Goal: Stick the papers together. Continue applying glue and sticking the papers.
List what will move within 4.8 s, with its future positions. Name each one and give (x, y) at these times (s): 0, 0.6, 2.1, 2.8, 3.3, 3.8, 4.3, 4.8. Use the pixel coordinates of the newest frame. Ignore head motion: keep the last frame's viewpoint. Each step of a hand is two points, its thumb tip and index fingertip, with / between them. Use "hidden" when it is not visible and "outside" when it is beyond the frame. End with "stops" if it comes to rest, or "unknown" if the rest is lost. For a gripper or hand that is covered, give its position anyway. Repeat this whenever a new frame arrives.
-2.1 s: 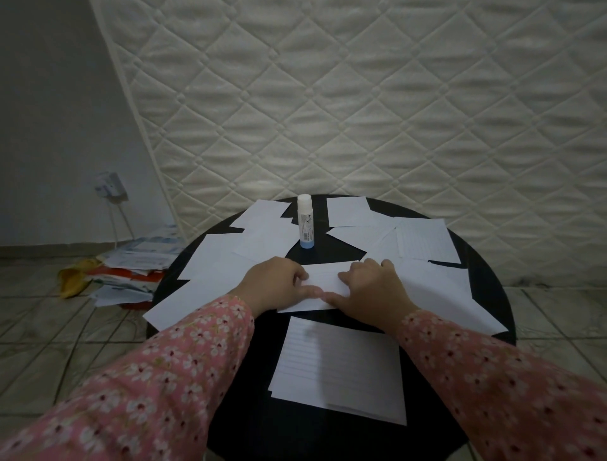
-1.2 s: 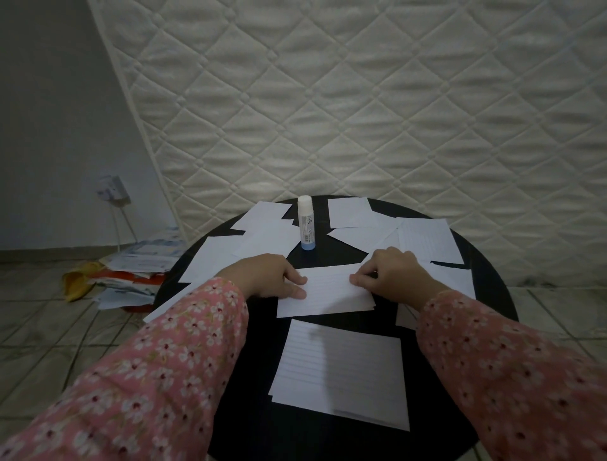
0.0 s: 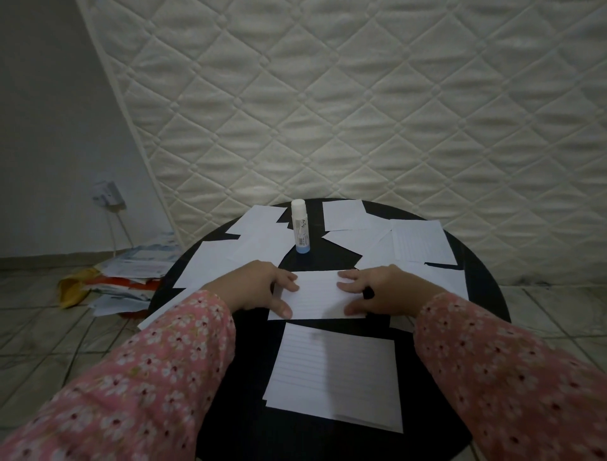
white glue stick with blue base: (301, 226) (301, 226) (301, 226) (301, 226) (300, 221) (320, 218) (358, 202) (351, 226)
white lined paper sheet: (318, 295) (318, 295) (295, 316) (303, 339) stops
white lined paper sheet: (264, 246) (264, 246) (264, 246) (264, 246) (264, 246) (268, 248) (298, 235) (329, 271)
left hand: (291, 314)/(300, 286) (305, 235)/(286, 223) (270, 294)/(272, 286) (281, 283)/(266, 281) (273, 258)/(245, 261) (267, 254)/(252, 269) (283, 238)/(277, 242) (306, 273)/(303, 263)
right hand: (342, 309)/(335, 283) (339, 298)/(349, 267) (349, 335)/(338, 284) (348, 292)/(341, 271) (291, 225)/(303, 216) (311, 218)/(319, 217) (348, 204)/(354, 204) (338, 224)/(344, 223)

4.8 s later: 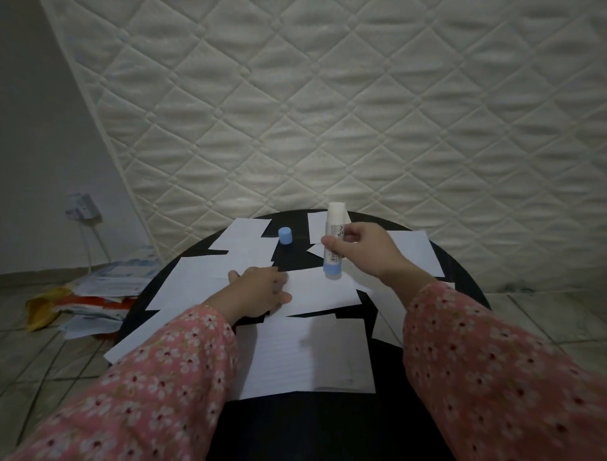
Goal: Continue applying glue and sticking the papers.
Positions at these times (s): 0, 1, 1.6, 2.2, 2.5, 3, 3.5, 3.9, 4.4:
white glue stick with blue base: (335, 240) (321, 241) (277, 245) (319, 270) (331, 275) (330, 276) (326, 276) (325, 279) (312, 279)
white lined paper sheet: (313, 290) (302, 299) stops
left hand: (291, 290)/(288, 279) (317, 262)/(314, 262) (271, 237)/(275, 239) (324, 259)/(319, 258) (341, 269)/(337, 260) (340, 278)/(332, 270) (338, 277)/(331, 270) (335, 280)/(329, 270) (322, 280)/(316, 273)
right hand: (322, 238)/(328, 237) (312, 242)/(309, 254) (334, 293)/(330, 276) (345, 289)/(341, 272) (343, 290)/(340, 273) (337, 302)/(338, 272) (336, 306)/(330, 277) stops

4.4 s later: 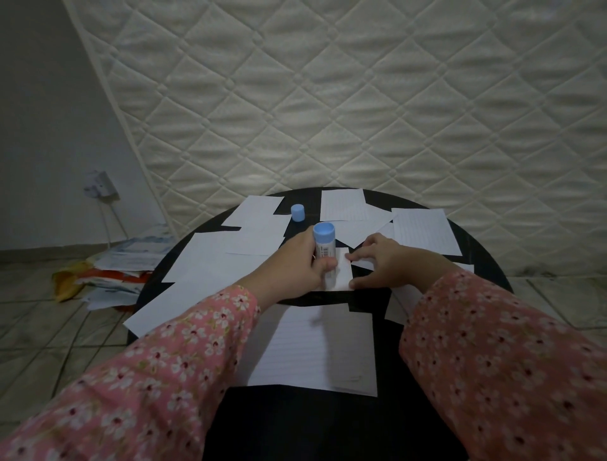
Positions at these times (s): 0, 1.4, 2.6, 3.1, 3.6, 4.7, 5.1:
white glue stick with blue base: (325, 254) (280, 230) (309, 233) (278, 240) (237, 218) (283, 242) (307, 248)
left hand: (335, 255)/(329, 248) (294, 233)/(280, 227) (318, 242)/(310, 219) (289, 248)/(279, 222) (245, 220)/(238, 218) (292, 237)/(285, 238) (321, 250)/(312, 231)
right hand: (346, 284)/(343, 255) (355, 284)/(352, 256) (349, 285)/(346, 255) (348, 286)/(346, 255) (348, 287)/(348, 257) (348, 267)/(337, 256) (336, 272)/(330, 255)

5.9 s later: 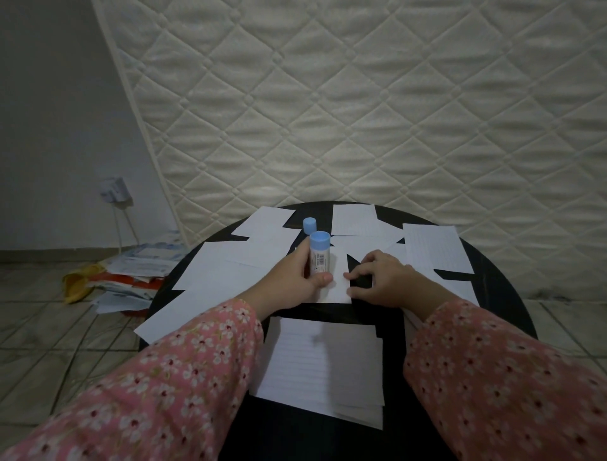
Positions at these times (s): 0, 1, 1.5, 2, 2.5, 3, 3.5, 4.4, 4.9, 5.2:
white glue stick with blue base: (320, 263) (292, 240) (323, 229) (318, 235) (316, 216) (322, 235) (303, 239) (268, 217) (281, 227) (281, 237)
white lined paper sheet: (321, 279) (318, 290) (314, 290) (318, 292) (321, 288) (320, 291) (320, 293) (331, 286) stops
left hand: (332, 272)/(327, 241) (305, 239)/(294, 229) (334, 235)/(324, 219) (325, 243)/(319, 218) (327, 222)/(315, 206) (332, 245)/(323, 224) (311, 247)/(302, 222) (261, 212)/(271, 216) (287, 238)/(290, 225) (295, 247)/(278, 228)
right hand: (344, 289)/(343, 275) (346, 290)/(337, 270) (335, 294)/(331, 265) (336, 294)/(332, 265) (337, 296)/(337, 269) (338, 296)/(340, 270) (337, 296)/(337, 270) (357, 277)/(338, 259) (347, 293)/(331, 273) (359, 293)/(331, 278)

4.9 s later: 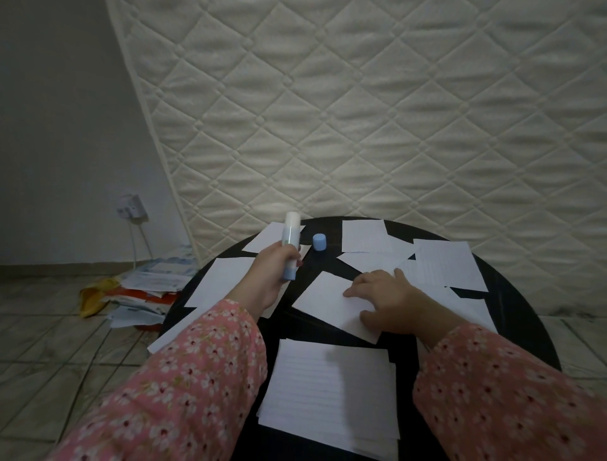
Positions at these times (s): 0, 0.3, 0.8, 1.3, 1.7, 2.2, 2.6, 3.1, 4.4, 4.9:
white glue stick with blue base: (290, 245) (290, 255) (304, 252) stops
white lined paper sheet: (340, 304) (340, 309) (336, 314) (336, 313) (330, 317) (330, 317) (330, 317) (330, 317) (330, 317) hidden
white lined paper sheet: hidden hidden hidden hidden (419, 298) (412, 300) (351, 290) (326, 282) (320, 308) (325, 310)
left hand: (297, 256)/(300, 242) (304, 265)/(287, 245) (314, 267)/(298, 246) (309, 301)/(302, 284) (299, 311)/(294, 288) (300, 312)/(296, 288) (297, 269)/(298, 269) (294, 253)/(297, 260) (289, 302)/(287, 289) (293, 304)/(289, 292)
right hand: (358, 311)/(341, 290) (370, 311)/(341, 296) (369, 318)/(338, 310) (397, 305)/(381, 284) (425, 324)/(429, 286) (412, 304)/(399, 274) (349, 293)/(326, 253) (334, 274)/(347, 226) (354, 311)/(368, 302) (357, 310)/(370, 299)

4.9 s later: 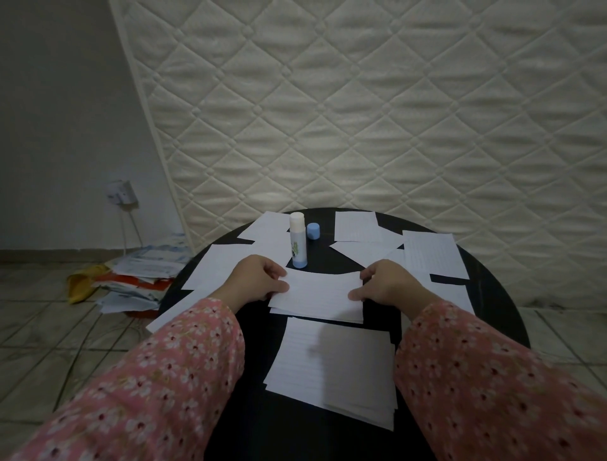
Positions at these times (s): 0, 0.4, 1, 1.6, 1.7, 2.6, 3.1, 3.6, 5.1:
white lined paper sheet: (319, 294) (325, 295) (322, 294) (325, 293) (325, 293) (325, 293) (325, 293) (324, 295) (325, 355)
left hand: (288, 288)/(284, 277) (296, 287)/(299, 277) (313, 294)/(302, 272) (320, 311)/(321, 282) (304, 308)/(309, 283) (300, 302)/(303, 277) (317, 310)/(312, 275) (300, 267)/(288, 264) (262, 293)/(259, 280)
right hand: (349, 294)/(361, 285) (341, 277)/(346, 257) (330, 297)/(337, 270) (335, 304)/(339, 272) (344, 303)/(343, 272) (357, 306)/(353, 272) (324, 309)/(327, 277) (344, 288)/(353, 267) (349, 351)/(345, 320)

